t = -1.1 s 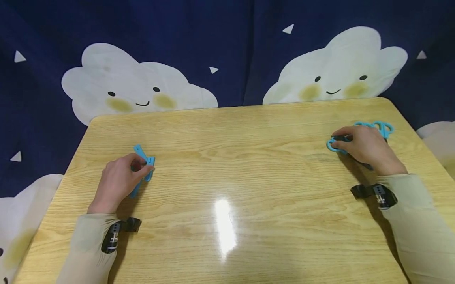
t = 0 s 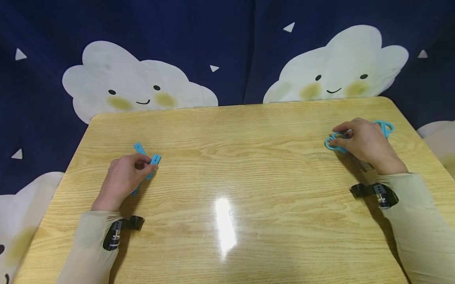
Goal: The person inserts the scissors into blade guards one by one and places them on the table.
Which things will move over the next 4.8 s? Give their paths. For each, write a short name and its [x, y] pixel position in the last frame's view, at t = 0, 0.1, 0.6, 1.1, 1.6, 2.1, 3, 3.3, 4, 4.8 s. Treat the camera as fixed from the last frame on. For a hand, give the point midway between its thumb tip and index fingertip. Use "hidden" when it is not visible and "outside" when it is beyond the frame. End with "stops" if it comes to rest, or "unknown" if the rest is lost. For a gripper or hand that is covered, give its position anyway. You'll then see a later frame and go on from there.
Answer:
blue-handled scissors: [339, 145] [339, 146] [346, 148] [350, 149] [352, 147] [353, 144] [347, 136] [344, 131] [339, 129] [330, 130]
blue blade guard: [154, 165] [154, 164] [154, 164] [155, 164] [155, 164] [156, 164] [156, 159] [156, 156] [161, 155] [169, 157]
left hand: [156, 165] [156, 165] [156, 165] [157, 165] [158, 166] [158, 166] [158, 161] [160, 157] [164, 154] [168, 157]
right hand: [331, 135] [332, 135] [336, 135] [337, 134] [342, 131] [350, 127] [355, 119] [357, 116] [352, 116] [344, 119]

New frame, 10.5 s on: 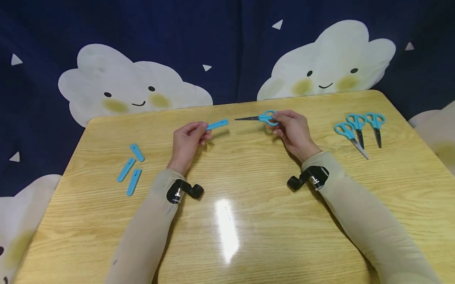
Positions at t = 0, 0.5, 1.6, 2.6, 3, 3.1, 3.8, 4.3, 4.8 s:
blue-handled scissors: [261, 118] [259, 116] [260, 117] [258, 117] [258, 118] [258, 118] [255, 116] [251, 115] [248, 115]
blue blade guard: [217, 125] [222, 123] [221, 124] [223, 124] [223, 124] [224, 124] [225, 122] [227, 120] [229, 119]
left hand: [209, 124] [214, 122] [213, 122] [214, 122] [214, 123] [214, 122] [216, 123] [219, 121] [221, 118]
right hand: [273, 114] [273, 111] [274, 113] [273, 113] [272, 113] [272, 113] [270, 111] [265, 110] [262, 110]

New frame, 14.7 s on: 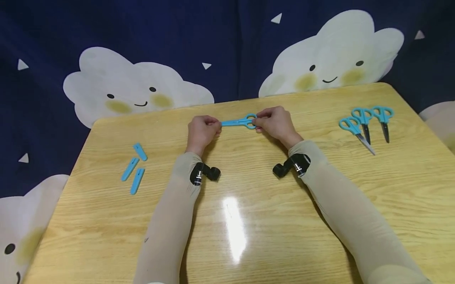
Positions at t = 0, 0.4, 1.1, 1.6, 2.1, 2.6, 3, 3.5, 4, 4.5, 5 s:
left hand: [221, 124] [222, 122] [224, 118] [222, 118] [214, 121] [200, 126] [204, 132] [196, 135] [200, 134] [210, 125] [225, 116]

